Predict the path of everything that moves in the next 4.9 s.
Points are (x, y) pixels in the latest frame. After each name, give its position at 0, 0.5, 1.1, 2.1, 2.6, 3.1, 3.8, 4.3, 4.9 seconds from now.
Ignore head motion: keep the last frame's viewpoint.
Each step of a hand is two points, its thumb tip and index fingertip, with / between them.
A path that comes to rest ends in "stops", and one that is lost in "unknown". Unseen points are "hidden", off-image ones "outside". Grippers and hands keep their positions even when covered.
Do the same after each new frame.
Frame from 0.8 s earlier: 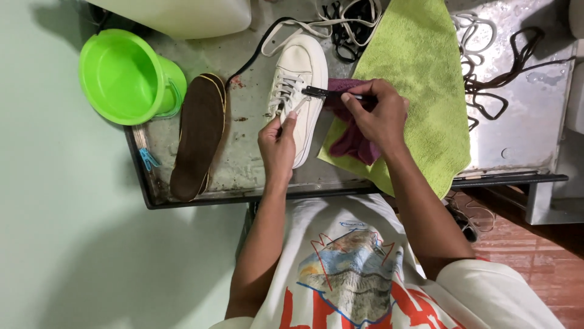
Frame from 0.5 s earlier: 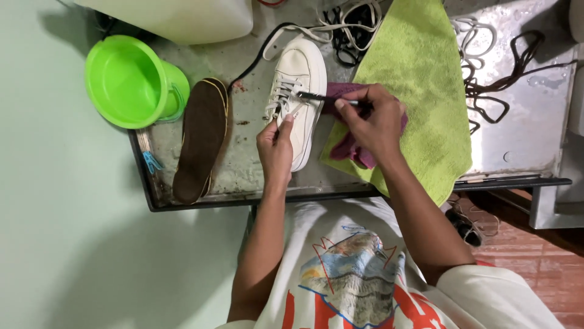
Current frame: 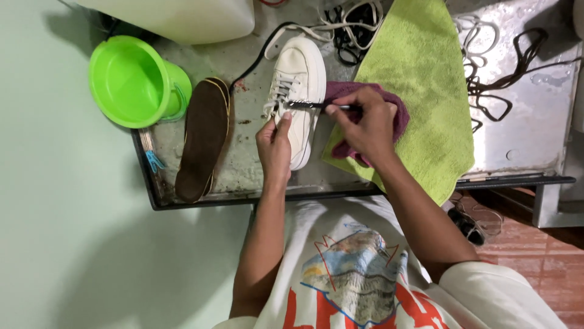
black toothbrush: (321, 106) (319, 105) (334, 93) (326, 101) (323, 103) (321, 102) (326, 96) stops
left hand: (287, 120)/(293, 126) (287, 119)/(293, 125) (290, 120)/(295, 128) (286, 117)/(292, 125) (283, 121)/(291, 130) (286, 124)/(294, 130) (289, 125)/(297, 137) stops

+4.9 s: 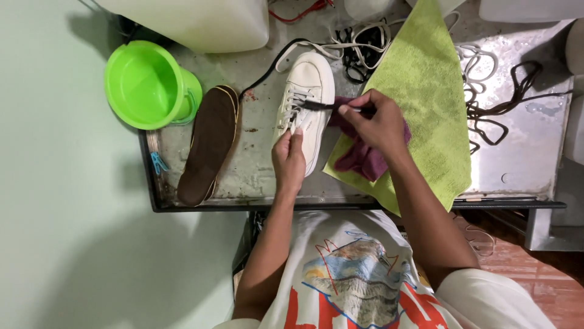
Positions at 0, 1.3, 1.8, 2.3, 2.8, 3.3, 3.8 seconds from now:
black toothbrush: (335, 108) (326, 122) (333, 113) (333, 115) (357, 102) (370, 101) (330, 106)
left hand: (296, 134)/(303, 147) (296, 133)/(301, 146) (295, 133)/(300, 147) (296, 134)/(301, 148) (299, 133)/(304, 149) (298, 133)/(303, 148) (308, 139)/(309, 131)
right hand: (340, 116)/(348, 110) (333, 123)/(343, 117) (338, 119)/(348, 113) (336, 126)/(347, 121) (363, 107)/(372, 108) (364, 114)/(374, 109) (337, 117)/(337, 109)

